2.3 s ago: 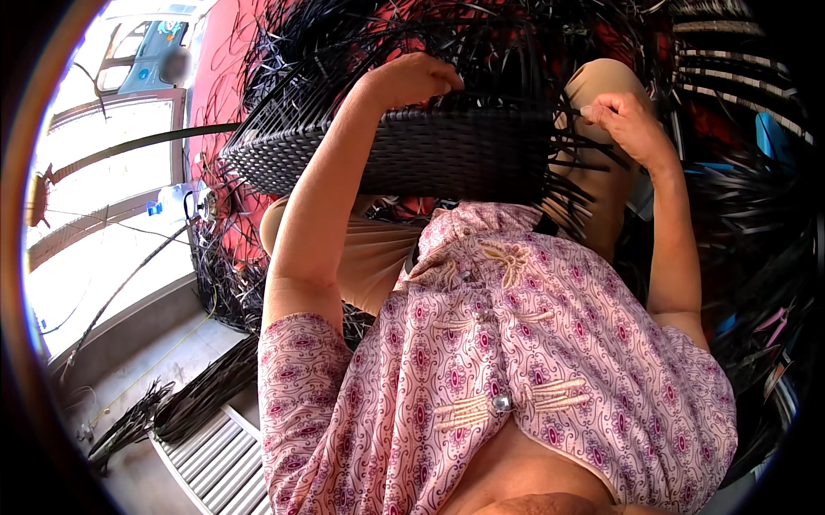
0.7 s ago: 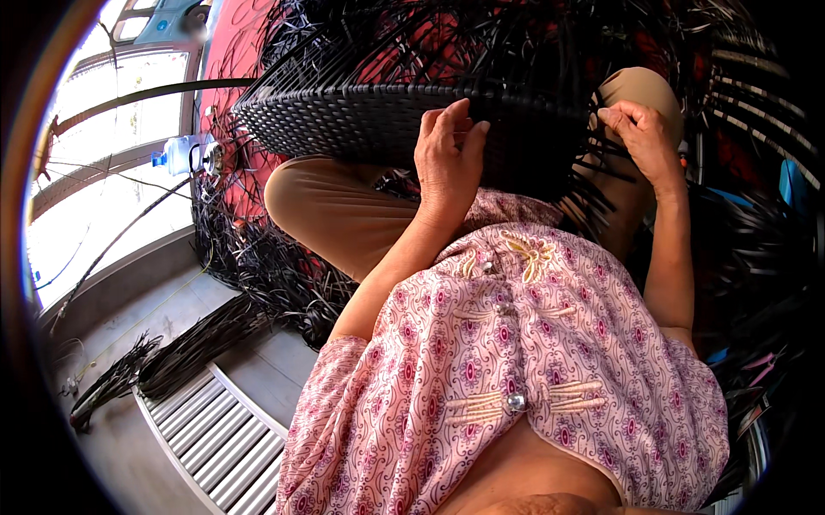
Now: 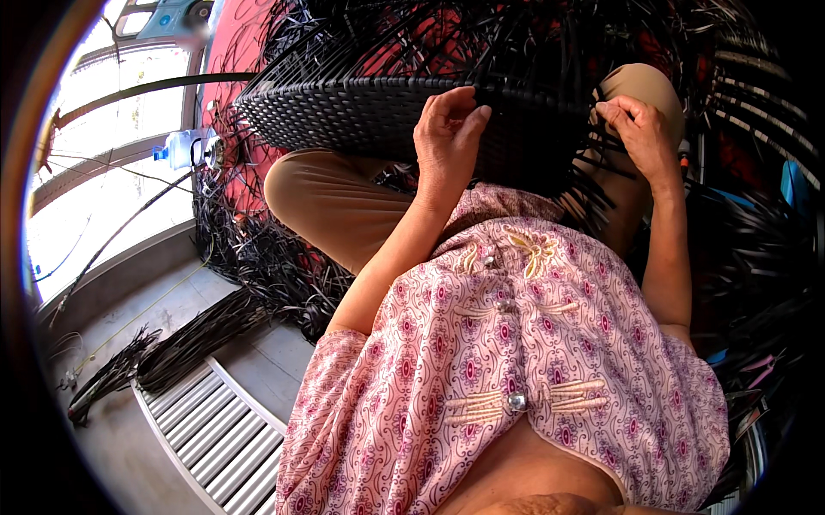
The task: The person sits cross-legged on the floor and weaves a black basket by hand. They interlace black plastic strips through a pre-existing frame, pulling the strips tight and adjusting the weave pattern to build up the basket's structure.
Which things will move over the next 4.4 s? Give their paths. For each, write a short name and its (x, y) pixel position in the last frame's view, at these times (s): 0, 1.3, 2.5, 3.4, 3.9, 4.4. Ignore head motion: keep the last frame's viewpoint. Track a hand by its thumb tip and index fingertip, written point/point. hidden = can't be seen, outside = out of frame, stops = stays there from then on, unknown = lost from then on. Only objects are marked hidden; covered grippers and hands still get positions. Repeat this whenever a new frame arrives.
black woven basket: (405, 108) (414, 107) (425, 113) stops
black plastic weaving strip: (472, 88) (479, 87) (464, 73) (444, 62) (431, 68) (421, 69)
left hand: (486, 111)/(472, 94) (499, 109)/(479, 87) (461, 66)/(461, 62) (437, 59)/(439, 57) (415, 59)/(424, 58) (391, 58)/(410, 48)
right hand: (602, 103)/(607, 114) (598, 102)/(603, 112) (620, 107)/(620, 110) (612, 108)/(612, 113) (631, 120)/(635, 128) (627, 125)/(629, 131)

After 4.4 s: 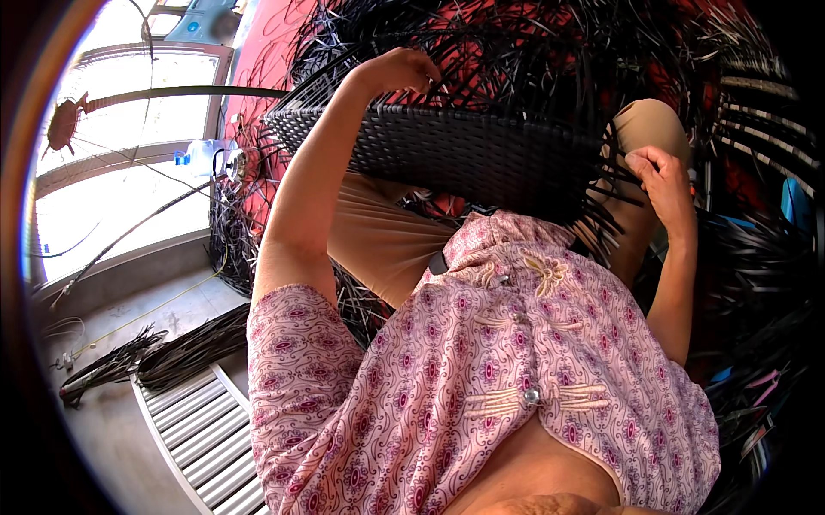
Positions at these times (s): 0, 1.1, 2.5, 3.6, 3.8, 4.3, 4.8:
black woven basket: (449, 136) (446, 135) (444, 140) (436, 139) (436, 140) (432, 139) (432, 134)
left hand: (421, 88)/(438, 79) (383, 92)/(390, 86) (364, 99)/(362, 89) (354, 95)/(342, 94) (356, 95)/(342, 93) (334, 88)/(327, 94) (338, 92)/(323, 88)

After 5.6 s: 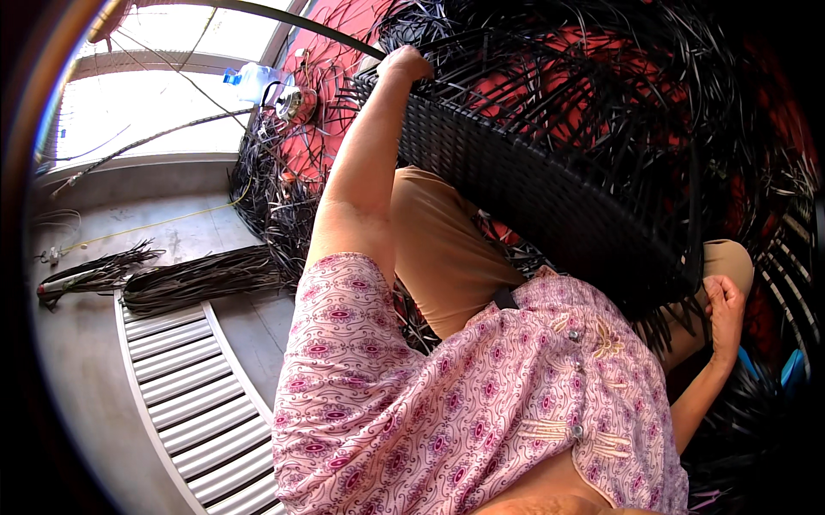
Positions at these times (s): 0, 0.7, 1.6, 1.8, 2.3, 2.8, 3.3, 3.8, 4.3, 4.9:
black woven basket: (535, 174) (530, 175) (525, 175) (525, 172) (523, 169) (524, 170) (520, 169) (518, 170) (507, 161) (506, 158)
black plastic weaving strip: (552, 151) (545, 151) (542, 152) (542, 150) (540, 147) (541, 147) (537, 147) (534, 147) (523, 138) (524, 136)
left hand: (432, 71)/(420, 62) (405, 60)/(398, 57) (402, 58)/(394, 54) (391, 58)/(384, 53) (391, 57)/(380, 52) (394, 54)/(386, 51) (397, 57)/(389, 55) (386, 57)/(392, 57) (355, 64)/(358, 61) (362, 57)/(365, 60)
right hand: (711, 279)/(706, 290) (710, 274)/(707, 287) (710, 280)/(709, 297) (712, 280)/(710, 297) (714, 278)/(711, 292) (714, 276)/(712, 289) (715, 277)/(714, 291) (716, 277)/(716, 294) (717, 285)/(718, 300) (722, 297)/(720, 314)

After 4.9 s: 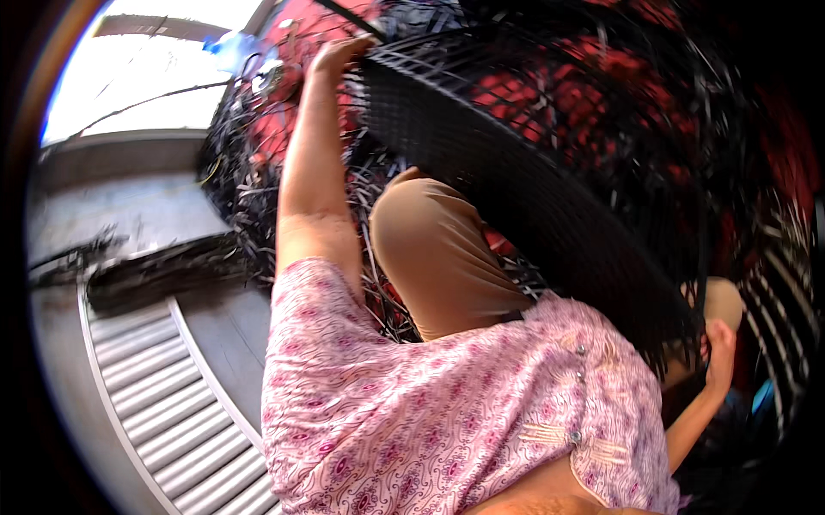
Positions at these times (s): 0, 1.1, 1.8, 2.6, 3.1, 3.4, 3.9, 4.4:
black woven basket: (531, 178) (563, 210) (585, 214) (553, 196) (550, 193) (554, 198) (569, 207) (575, 206)
black plastic weaving strip: (552, 157) (576, 186) (601, 192) (580, 183) (579, 181) (584, 185) stops
left hand: (368, 42)/(369, 46) (312, 37)/(319, 46) (530, 98)/(538, 78) (621, 247)/(634, 226) (623, 244)/(638, 232) (626, 252)/(647, 236) (643, 265)/(662, 255) (640, 266)/(662, 259)
right hand: (711, 322)/(707, 335) (704, 321)/(695, 325) (658, 282)/(680, 262) (628, 254)/(653, 248) (631, 253)/(654, 253) (644, 271)/(666, 260) (651, 275)/(671, 267) (652, 279)/(671, 273)

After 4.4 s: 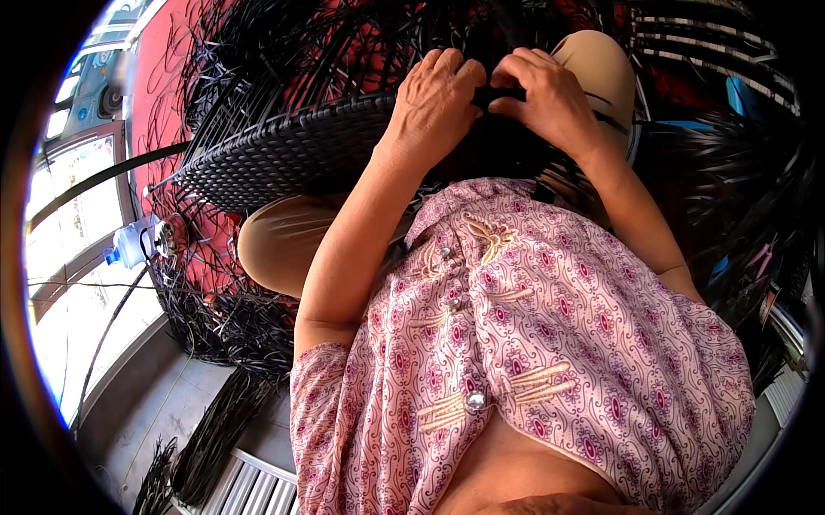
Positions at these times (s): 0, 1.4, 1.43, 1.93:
left hand: (474, 107)/(480, 81) (516, 100)/(523, 79) stops
right hand: (500, 106)/(510, 84) (562, 90)/(566, 89) (562, 90)/(566, 89) (560, 96)/(558, 102)

